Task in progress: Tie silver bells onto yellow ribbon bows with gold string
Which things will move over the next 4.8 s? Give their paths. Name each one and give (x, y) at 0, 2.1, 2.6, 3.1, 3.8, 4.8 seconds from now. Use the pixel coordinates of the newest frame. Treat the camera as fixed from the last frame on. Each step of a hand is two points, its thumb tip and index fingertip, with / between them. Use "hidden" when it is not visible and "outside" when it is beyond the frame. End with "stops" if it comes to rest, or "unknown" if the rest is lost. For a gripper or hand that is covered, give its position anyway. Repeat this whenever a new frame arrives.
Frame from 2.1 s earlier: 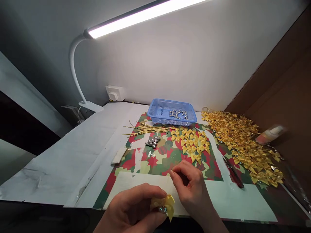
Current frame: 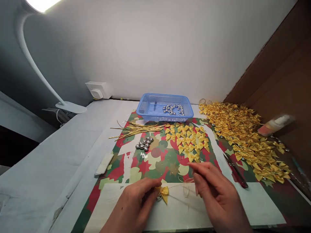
piece of gold string: hidden hidden (168, 175) (164, 206) (160, 226) (165, 225)
needle with thin yellow thread: (187, 186) hidden hidden (179, 180) (181, 190) (182, 185)
left hand: (160, 187)/(165, 189) (147, 123)/(145, 119) (158, 163)/(152, 163) (169, 211)/(165, 227) (169, 229)/(172, 226) (171, 230)/outside

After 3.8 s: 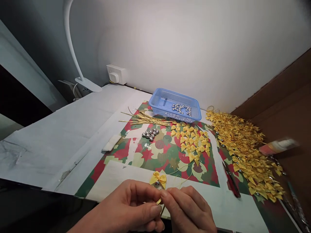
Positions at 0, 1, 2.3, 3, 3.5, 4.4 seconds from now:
piece of gold string: (160, 203) (163, 205) (160, 207) (162, 199) (161, 197) (161, 187)
needle with thin yellow thread: (182, 178) (182, 176) (176, 179) (176, 176) (178, 174) (179, 172)
left hand: (170, 206)/(169, 207) (169, 208)/(168, 214) (156, 203)/(152, 226) (158, 194)/(160, 209) (158, 191)/(163, 208) (156, 180)/(161, 186)
right hand: (170, 203)/(162, 193) (170, 196)/(163, 200) (167, 205)/(162, 211) (169, 200)/(166, 209) (167, 199)/(161, 202) (168, 192)/(162, 200)

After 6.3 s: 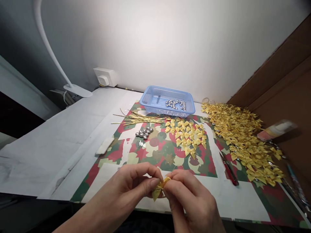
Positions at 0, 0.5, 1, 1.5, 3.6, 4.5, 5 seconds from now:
yellow ribbon bow with silver bell: (160, 186) (162, 187) (162, 186) (161, 186) (157, 178) stops
piece of gold string: (162, 193) (162, 199) (160, 200) (159, 200) (161, 180) stops
needle with thin yellow thread: (174, 173) (173, 173) (173, 172) (173, 172) (157, 196) (158, 195) (158, 198)
left hand: (164, 176)/(163, 191) (167, 183)/(168, 190) (165, 187)/(167, 193) (164, 184)/(167, 193) (153, 179)/(150, 173) (155, 180)/(151, 173) (158, 180)/(153, 175)
right hand: (175, 188)/(163, 194) (173, 191)/(162, 194) (172, 189)/(165, 199) (170, 189)/(164, 200) (173, 192)/(163, 192) (172, 190)/(161, 189) (175, 190)/(161, 185)

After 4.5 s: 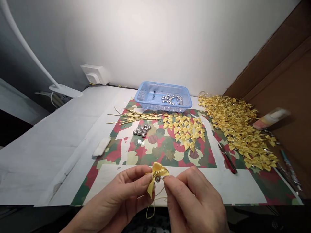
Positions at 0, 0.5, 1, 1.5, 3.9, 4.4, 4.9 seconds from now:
yellow ribbon bow with silver bell: (156, 175) (157, 175) (158, 181) (158, 188) (140, 165) (121, 150) (147, 192)
piece of gold string: (161, 175) (160, 175) (161, 182) (161, 189) (142, 171) (147, 183) (155, 200)
needle with thin yellow thread: (160, 192) (160, 195) (164, 197) (164, 200) hidden hidden (168, 208)
left hand: (156, 177)/(151, 171) (159, 177)/(153, 172) (162, 180)/(158, 185) (159, 186)/(155, 192) (135, 165)/(143, 168) (119, 153)/(125, 152) (149, 187)/(151, 180)
right hand: (174, 185)/(163, 185) (177, 185)/(162, 182) (174, 179)/(164, 186) (174, 183)/(166, 193) unknown

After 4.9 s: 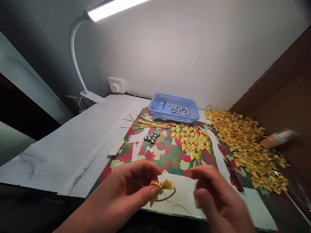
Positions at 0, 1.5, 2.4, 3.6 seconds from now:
yellow ribbon bow with silver bell: (161, 188) (160, 185) (161, 188) (165, 183)
piece of gold string: (168, 196) (161, 196) (163, 196) (170, 186)
needle with thin yellow thread: (178, 205) hidden hidden (170, 191)
left hand: (163, 184)/(164, 179) (154, 190)/(154, 178) (162, 179)/(159, 189) (165, 184)/(161, 184)
right hand: (188, 185)/(182, 177) (170, 184)/(169, 196) (171, 186)/(170, 197) (183, 194)/(180, 182)

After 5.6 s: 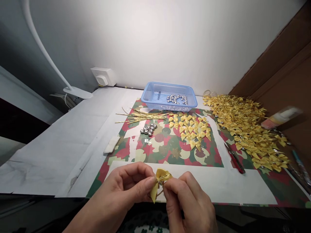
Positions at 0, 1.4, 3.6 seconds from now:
yellow ribbon bow with silver bell: (160, 179) (162, 179) (163, 187)
left hand: (161, 177)/(157, 183) (165, 180)/(161, 184) (167, 188)/(163, 192)
right hand: (172, 187)/(163, 193) (174, 183)/(158, 184) (166, 186)/(164, 198)

